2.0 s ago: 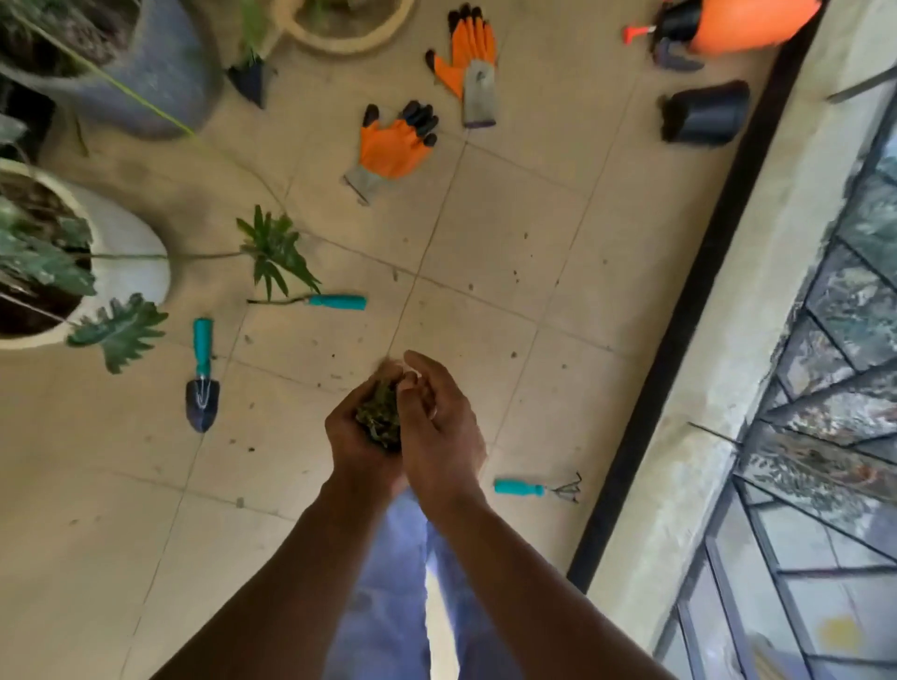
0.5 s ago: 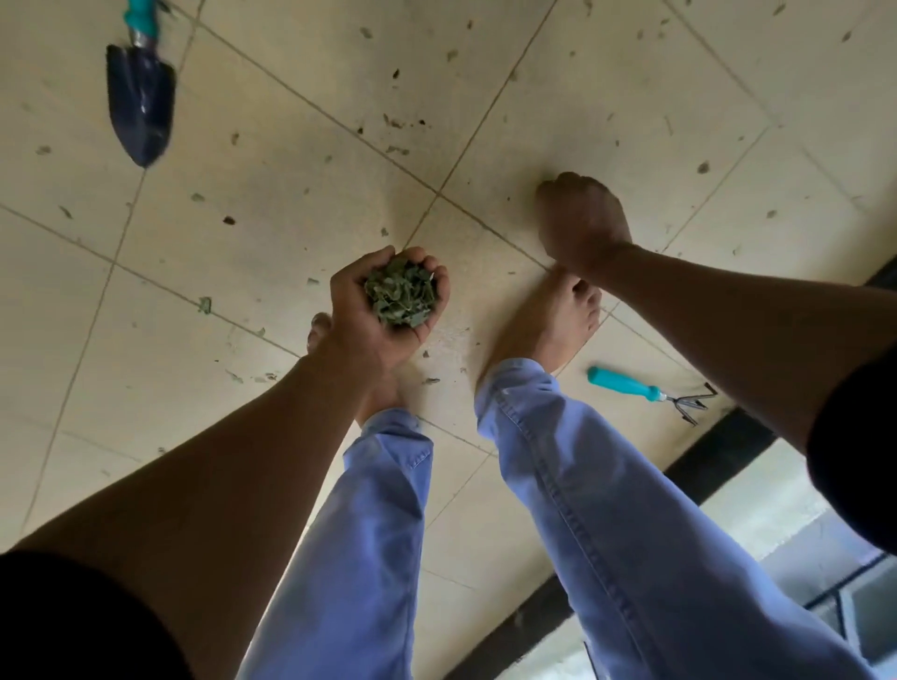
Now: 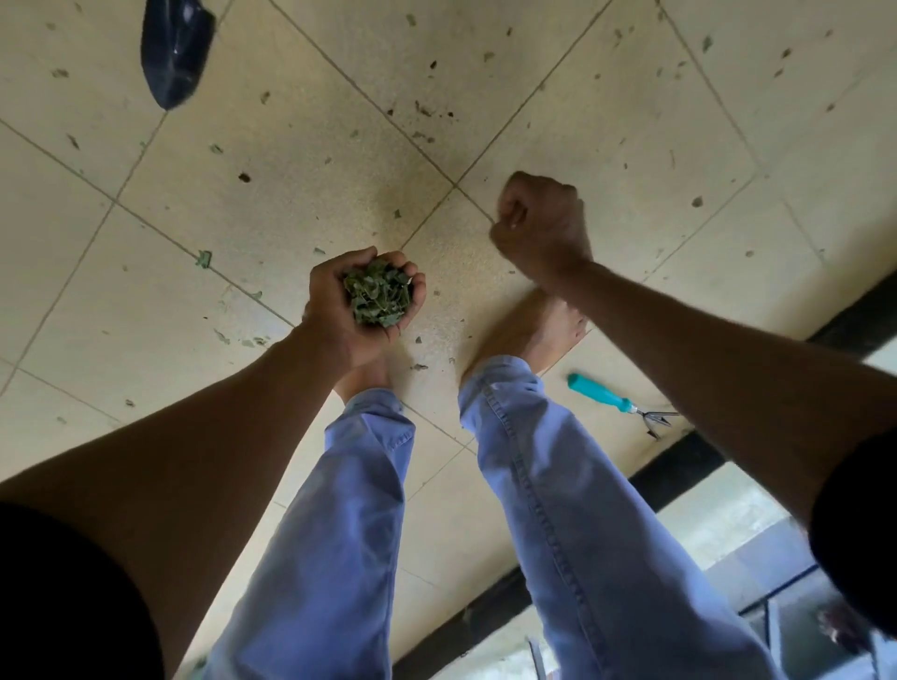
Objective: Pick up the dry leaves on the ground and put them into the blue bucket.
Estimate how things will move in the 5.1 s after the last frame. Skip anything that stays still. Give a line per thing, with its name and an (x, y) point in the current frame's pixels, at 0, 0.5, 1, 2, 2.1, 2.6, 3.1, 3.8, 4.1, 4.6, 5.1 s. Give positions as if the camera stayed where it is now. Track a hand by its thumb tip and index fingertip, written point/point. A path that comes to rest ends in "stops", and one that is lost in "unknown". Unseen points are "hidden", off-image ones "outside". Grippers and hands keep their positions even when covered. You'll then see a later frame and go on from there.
handful of dry green leaves: (376, 293) (234, 278) outside outside outside hidden hidden hidden hidden hidden hidden
left hand: (381, 256)/(401, 264) (233, 204)/(256, 209) unknown
right hand: (516, 228)/(505, 224) (246, 287)/(222, 293) outside outside outside outside outside unknown

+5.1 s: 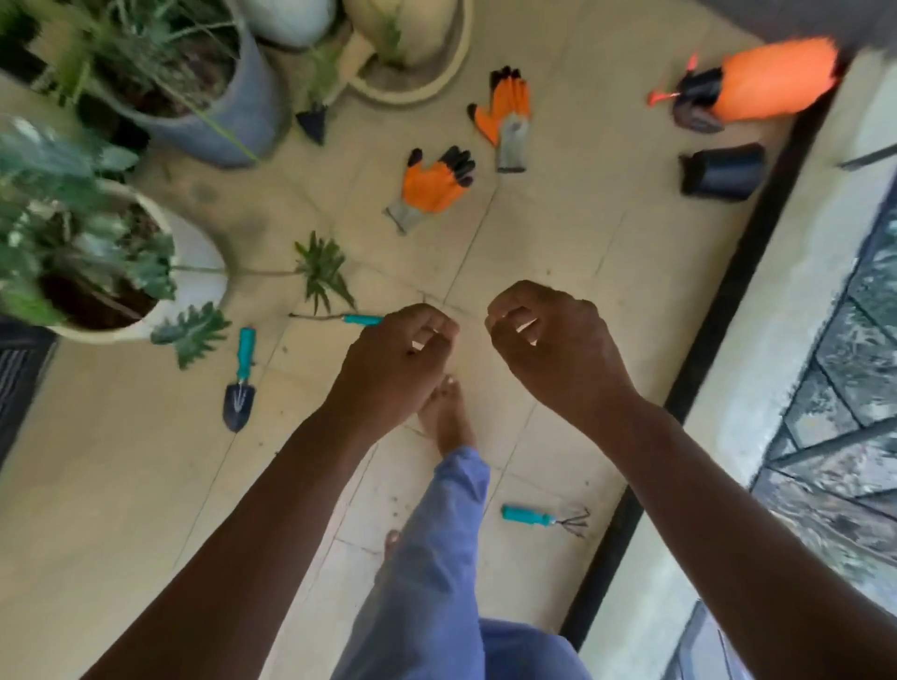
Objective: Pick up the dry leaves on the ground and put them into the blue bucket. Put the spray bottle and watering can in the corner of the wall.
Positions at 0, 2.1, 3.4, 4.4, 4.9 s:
orange spray bottle: (757, 83) (748, 38) (460, 71) (482, 19) (520, 109)
beige watering can: (404, 39) (404, 39) (404, 39) outside (523, 36)
left hand: (445, 339)/(460, 336) (615, 105)/(621, 113) (461, 68)/(472, 81) (471, 26)/(486, 34) (524, 120)/(544, 103)
right hand: (498, 323)/(489, 321) (704, 57)/(707, 61) (486, 70)/(474, 61) outside (485, 4)/(518, 8)

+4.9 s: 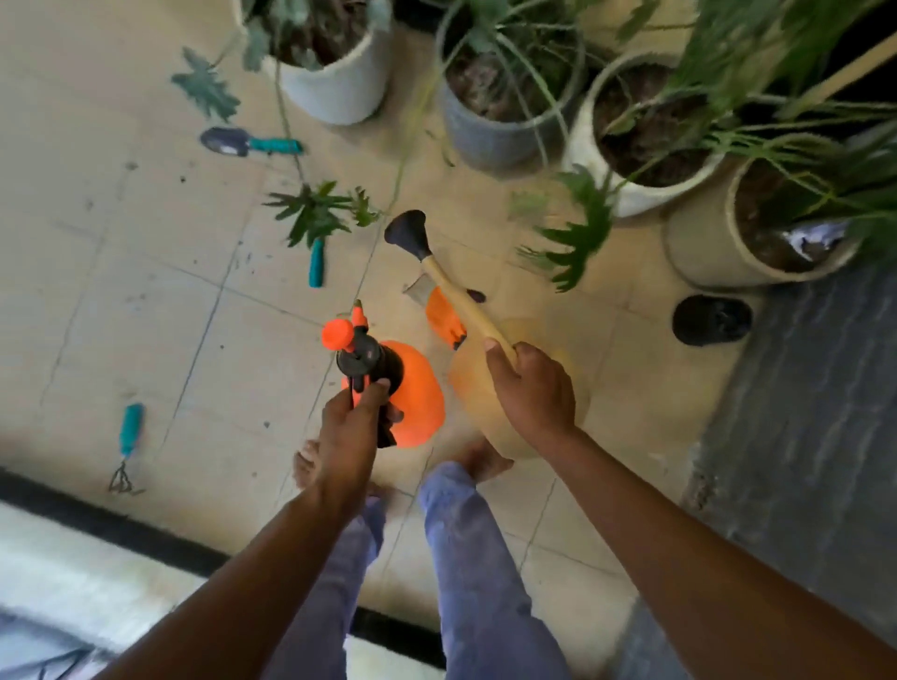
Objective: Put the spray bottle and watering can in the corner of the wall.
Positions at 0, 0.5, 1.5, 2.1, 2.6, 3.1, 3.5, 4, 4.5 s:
orange spray bottle: (392, 381) (266, 417) (74, 323) outside outside outside outside outside outside
beige watering can: (512, 386) (333, 387) (69, 209) outside outside outside outside outside outside
left hand: (383, 386)/(396, 404) (162, 446)/(192, 453) outside outside outside outside outside unknown
right hand: (493, 342)/(505, 374) (266, 355)/(300, 390) outside outside outside outside outside outside outside

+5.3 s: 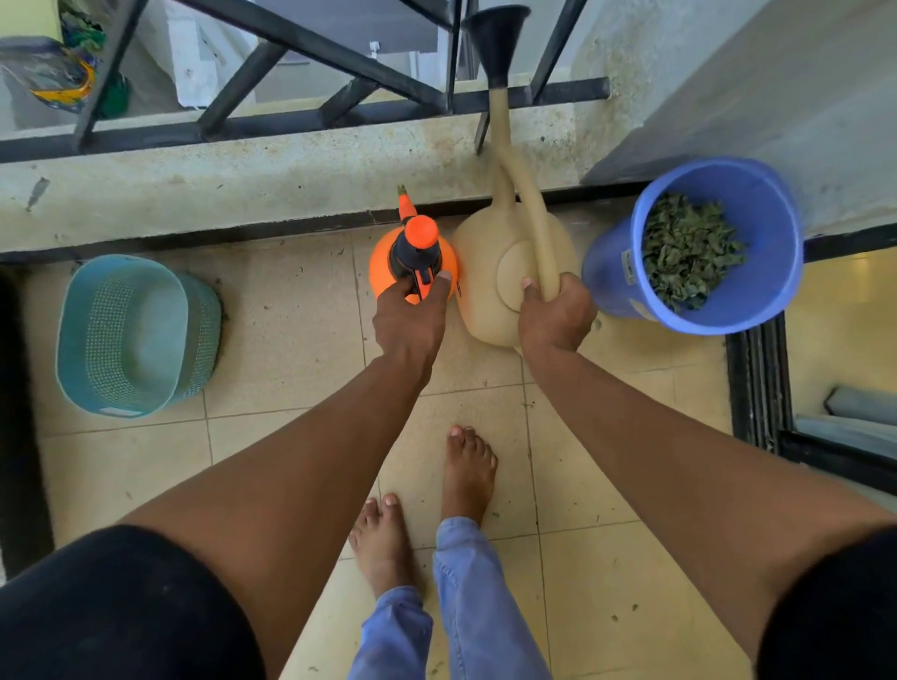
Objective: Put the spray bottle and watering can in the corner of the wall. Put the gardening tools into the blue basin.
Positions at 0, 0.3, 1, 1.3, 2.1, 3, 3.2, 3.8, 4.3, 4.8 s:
orange spray bottle: (415, 261) (409, 262) (402, 274) (403, 274) (410, 270) stops
left hand: (389, 499)/(381, 496) (408, 486)/(403, 478) (428, 291)/(416, 307) (435, 309)/(411, 321) (477, 555)/(496, 548) outside outside outside outside outside
right hand: (529, 277)/(540, 292) (516, 280)/(525, 302) (508, 295)/(523, 304) (522, 303)/(548, 288) (591, 579)/(592, 556) outside outside outside outside outside

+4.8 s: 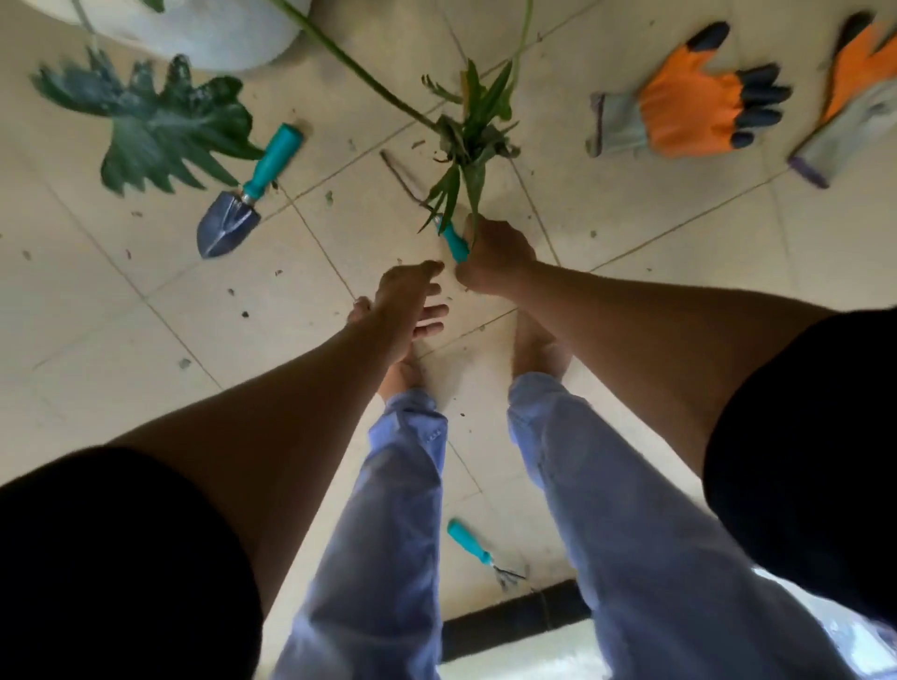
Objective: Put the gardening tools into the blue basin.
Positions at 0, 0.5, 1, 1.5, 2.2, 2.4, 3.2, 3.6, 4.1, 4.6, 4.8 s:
thin weeder with teal handle: (443, 224) (365, 332) (264, 336) (246, 378) outside outside outside outside outside outside outside
trowel with teal handle: (245, 198) (245, 198) (242, 201) (247, 255) outside outside outside outside outside outside outside
left hand: (440, 263)/(444, 269) (381, 327)/(390, 333) (273, 338)/(275, 343) (242, 383)/(256, 381) outside outside outside outside outside outside outside
right hand: (457, 270)/(469, 233) (400, 368)/(410, 369) (284, 241)/(243, 195) (251, 270)/(235, 238) outside outside outside outside outside outside outside

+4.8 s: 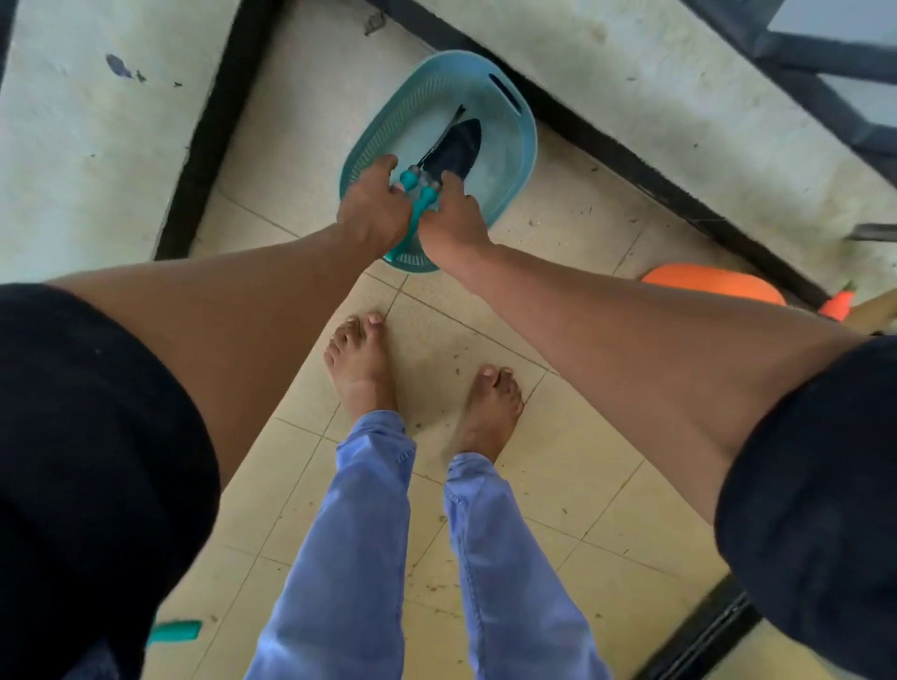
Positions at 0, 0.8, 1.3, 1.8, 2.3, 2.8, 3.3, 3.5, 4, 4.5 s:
hand rake with teal handle: (171, 632) (171, 632) (171, 632) (171, 632) (171, 632) (135, 624) outside outside outside outside
left hand: (393, 190)/(391, 159) (336, 385)/(352, 384) (279, 674)/(293, 658) outside outside (283, 627)/outside outside outside outside outside
right hand: (428, 213)/(439, 184) (336, 368)/(340, 368) (267, 633)/(277, 629) outside outside (163, 641)/(159, 612) outside outside outside (298, 640)/(313, 595)

